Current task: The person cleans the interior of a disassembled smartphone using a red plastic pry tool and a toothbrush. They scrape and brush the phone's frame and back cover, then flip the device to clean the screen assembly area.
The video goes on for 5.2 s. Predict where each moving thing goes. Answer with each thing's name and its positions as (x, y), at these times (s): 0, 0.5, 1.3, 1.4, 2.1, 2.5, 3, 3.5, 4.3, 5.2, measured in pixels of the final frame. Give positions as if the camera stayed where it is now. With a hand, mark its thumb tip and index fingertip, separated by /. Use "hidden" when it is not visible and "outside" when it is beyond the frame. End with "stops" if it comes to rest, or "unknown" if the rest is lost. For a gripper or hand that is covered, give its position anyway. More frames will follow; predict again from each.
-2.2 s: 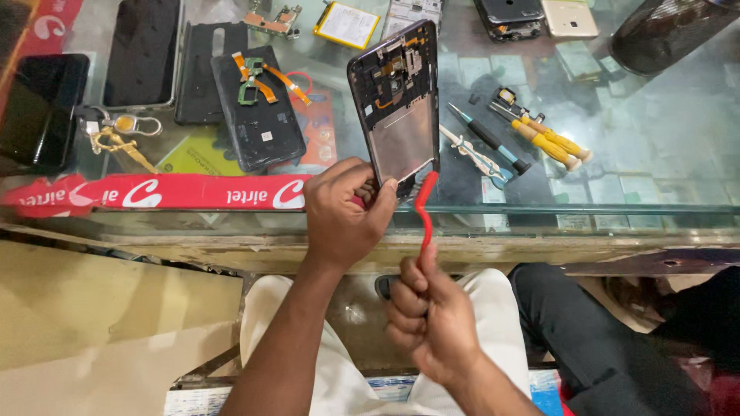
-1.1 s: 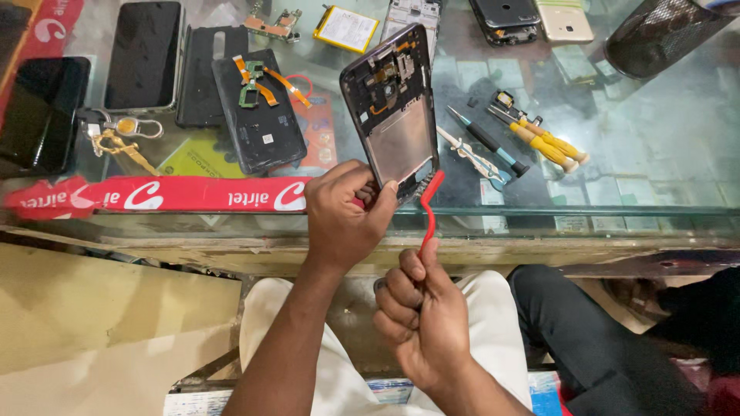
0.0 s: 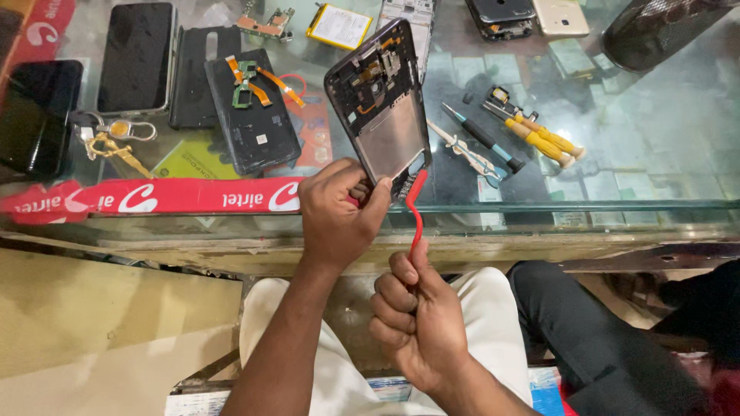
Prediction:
black disassembled smartphone frame: (379, 110) (385, 111) (387, 112) (382, 109) (389, 113) (386, 115) (395, 125) (396, 123) (407, 130) (409, 148)
red plastic cleaning brush: (419, 232) (410, 244) (402, 255) (416, 238) (388, 279) (520, 234) (492, 204) (487, 199) (493, 198) (516, 199)
left hand: (385, 177)/(370, 193) (387, 179)/(369, 194) (385, 179)/(366, 194) (385, 180)/(366, 195) (386, 181)/(370, 193) (383, 181)/(365, 194) (387, 190)/(382, 193) (388, 187)/(380, 195) (391, 189)/(371, 195) (388, 200)/(384, 194)
right hand: (428, 255)/(412, 293) (422, 255)/(407, 295) (420, 252)/(406, 292) (424, 249)/(410, 288) (408, 295)/(399, 339) (461, 242)/(475, 271) (413, 223)/(446, 236) (412, 220)/(446, 231) (409, 211)/(446, 227) (439, 228)/(463, 234)

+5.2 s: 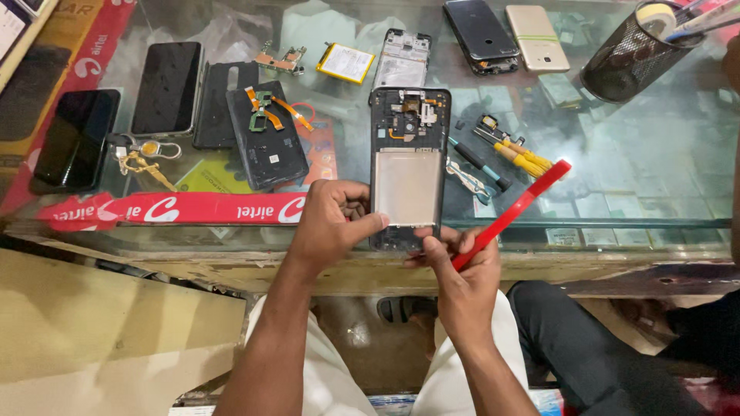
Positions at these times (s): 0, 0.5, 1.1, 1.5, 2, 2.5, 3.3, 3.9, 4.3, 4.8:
black disassembled smartphone frame: (408, 169) (393, 199) (392, 201) (386, 203) (387, 205) stops
red plastic cleaning brush: (509, 216) (486, 229) (443, 212) (414, 226) (424, 217) (497, 216) (462, 133) stops
left hand: (388, 217)/(384, 211) (398, 200)/(402, 177) (393, 203)/(398, 181) (388, 204)/(390, 179) (390, 207)/(389, 189) (388, 207)/(391, 185) (380, 172)/(364, 145) (382, 175)/(369, 163) (375, 170)/(368, 168) (368, 174)/(365, 167)
right hand: (437, 244)/(459, 249) (466, 253)/(456, 254) (451, 236)/(442, 230) (441, 240)/(435, 228) (436, 238)/(429, 232) (467, 238)/(468, 247) (397, 191)/(438, 192) stops

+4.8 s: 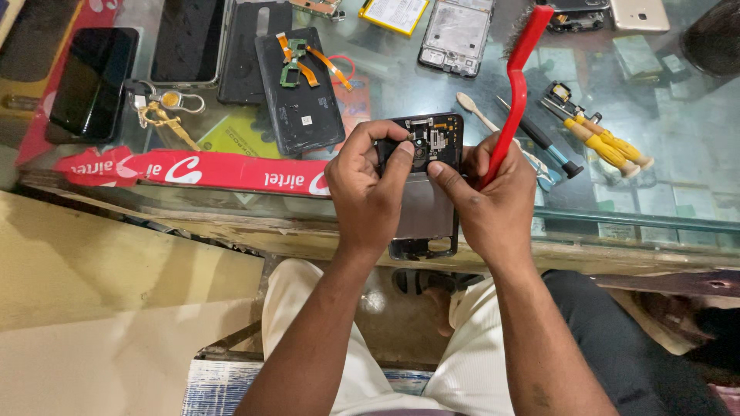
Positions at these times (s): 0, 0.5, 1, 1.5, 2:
left hand: (406, 145)/(403, 137) (403, 145)/(402, 136) (406, 142)/(383, 135) (408, 139)/(371, 123) (411, 148)/(379, 119)

